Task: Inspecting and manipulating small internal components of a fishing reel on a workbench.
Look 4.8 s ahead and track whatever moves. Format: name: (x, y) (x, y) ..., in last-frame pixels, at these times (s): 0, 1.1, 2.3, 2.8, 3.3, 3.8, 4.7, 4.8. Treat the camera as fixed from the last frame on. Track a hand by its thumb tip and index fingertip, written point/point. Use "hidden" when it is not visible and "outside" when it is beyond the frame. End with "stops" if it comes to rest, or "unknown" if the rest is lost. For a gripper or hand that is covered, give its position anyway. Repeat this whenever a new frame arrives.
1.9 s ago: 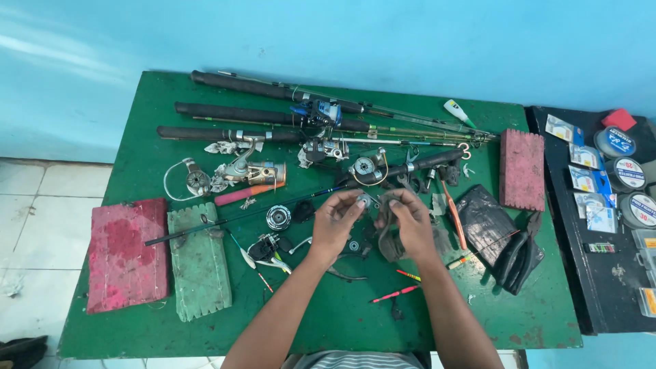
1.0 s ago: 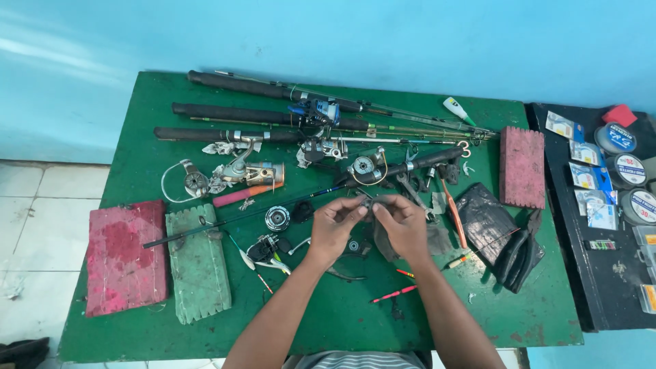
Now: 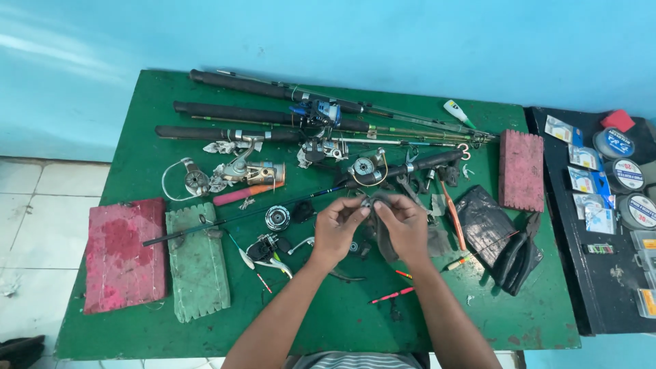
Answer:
left hand: (368, 208)/(365, 200) (368, 208)/(368, 201) (371, 210)/(371, 202) (366, 208)/(365, 201) (356, 201)/(353, 187) (365, 206)/(363, 193) (374, 212)/(371, 204) (371, 209)/(369, 203)
right hand: (377, 201)/(375, 202) (374, 210)/(385, 194) (380, 205)/(389, 187) (379, 206)/(389, 190) (391, 196)/(394, 184) (382, 204)/(384, 195) stops

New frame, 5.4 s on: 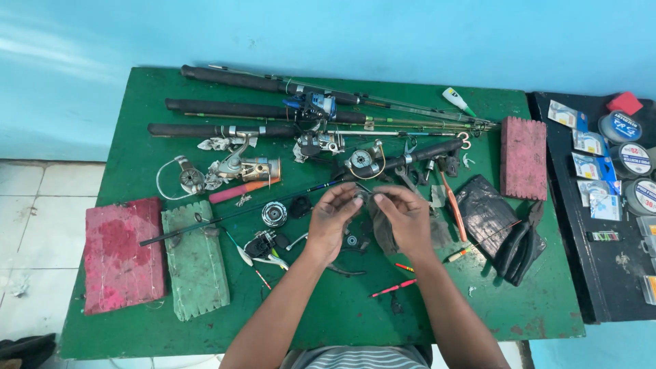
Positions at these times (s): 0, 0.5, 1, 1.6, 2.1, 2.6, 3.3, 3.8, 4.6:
left hand: (362, 200)/(354, 185) (368, 202)/(362, 191) (366, 202)/(363, 191) (364, 202)/(362, 195) (363, 201)/(363, 195) (358, 198)/(355, 191) (368, 206)/(364, 198) (362, 201)/(360, 187) (374, 209)/(370, 202)
right hand: (380, 197)/(379, 190) (373, 197)/(374, 187) (375, 200)/(375, 194) (373, 201)/(372, 200) (372, 203)/(372, 194) (389, 189)/(382, 192) (376, 195)/(377, 194) (385, 196)/(373, 191) (380, 196)/(379, 207)

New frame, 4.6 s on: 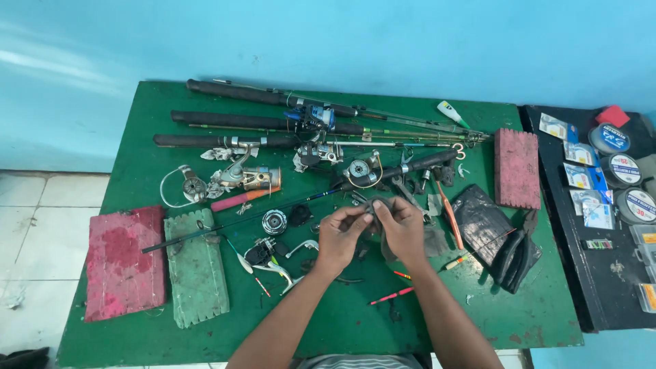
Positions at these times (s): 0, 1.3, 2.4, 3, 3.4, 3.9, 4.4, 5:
left hand: (373, 216)/(369, 209) (363, 215)/(360, 195) (368, 213)/(367, 207) (367, 211)/(368, 205) (369, 216)/(369, 210) (356, 208)/(359, 202) stops
right hand: (379, 203)/(378, 214) (367, 210)/(370, 199) (375, 204)/(376, 206) (376, 205)/(375, 205) (376, 205)/(376, 207) (367, 211)/(371, 201) (374, 207)/(376, 203) (366, 211)/(368, 203)

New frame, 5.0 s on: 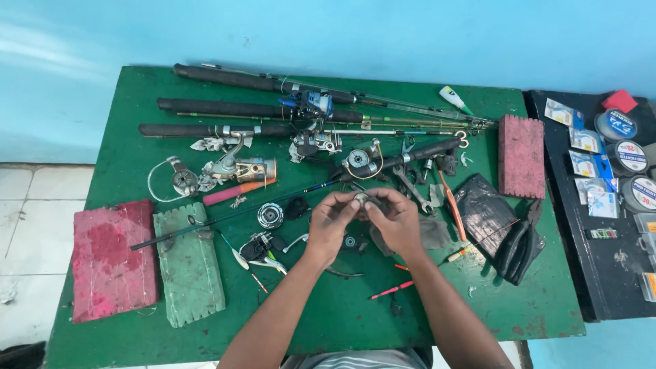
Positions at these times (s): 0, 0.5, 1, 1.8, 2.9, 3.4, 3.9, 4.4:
small silver metal gear: (361, 199) (371, 206) (362, 199) (359, 197) (364, 203) (368, 205) (361, 200) (370, 210)
left hand: (358, 202)/(358, 198) (372, 212)/(368, 205) (358, 203)/(358, 199) (362, 200)/(358, 189) (366, 207)/(363, 200) (372, 210)/(367, 203) (361, 201)/(359, 195) (370, 213)/(369, 204)
right hand: (364, 202)/(367, 194) (377, 195)/(375, 197) (370, 197)/(371, 195) (368, 202)/(371, 190) (372, 199)/(373, 192) (377, 194)/(382, 186) (372, 199)/(380, 187) (377, 196)/(384, 187)

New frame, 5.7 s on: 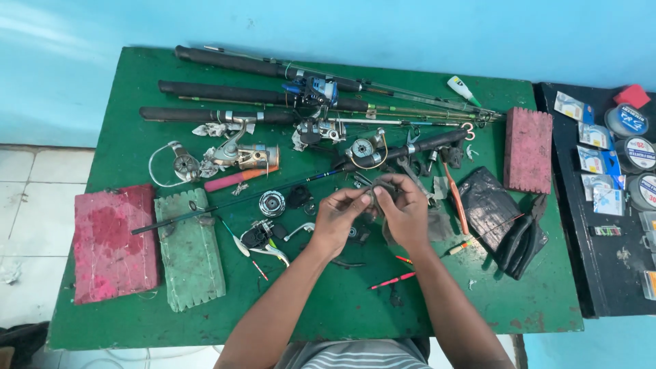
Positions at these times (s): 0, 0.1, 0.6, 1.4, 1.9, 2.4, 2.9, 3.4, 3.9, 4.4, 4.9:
left hand: (370, 197)/(370, 192) (366, 194)/(365, 189) (369, 196)/(369, 192) (369, 197)/(368, 192) (371, 198)/(370, 192) (369, 193)/(368, 183) (369, 194)/(369, 187) (363, 190)/(361, 177) (363, 194)/(356, 179) (371, 196)/(364, 184) (370, 197)/(365, 190)
right hand: (383, 188)/(384, 179) (376, 193)/(380, 178) (380, 191)/(386, 178) (381, 190)/(388, 177) (383, 187)/(389, 177) (393, 180)/(395, 172) (377, 187)/(378, 183) (394, 182)/(389, 177) (382, 183)/(382, 177) (375, 189)/(375, 182) (379, 186)/(377, 187)

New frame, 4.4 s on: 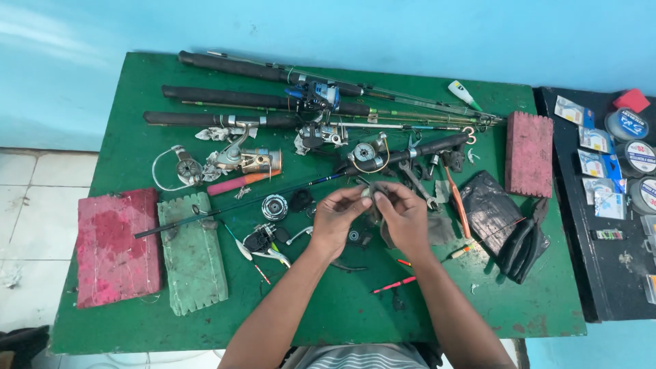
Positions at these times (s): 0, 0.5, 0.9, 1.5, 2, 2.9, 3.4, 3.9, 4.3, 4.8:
left hand: (373, 199)/(366, 187) (372, 201)/(367, 194) (370, 200)/(366, 194) (372, 201)/(367, 194) (371, 201)/(366, 194) (369, 198)/(364, 186) (364, 196)/(360, 187) (356, 191)/(356, 176) (367, 200)/(366, 187) (361, 195)/(362, 175)
right hand: (377, 193)/(377, 186) (381, 190)/(379, 190) (378, 191)/(378, 188) (376, 193)/(378, 191) (378, 196)/(381, 184) (381, 192)/(381, 186) (376, 199)/(377, 187) (379, 196)/(379, 189) (368, 203)/(373, 193) (381, 190)/(382, 184)

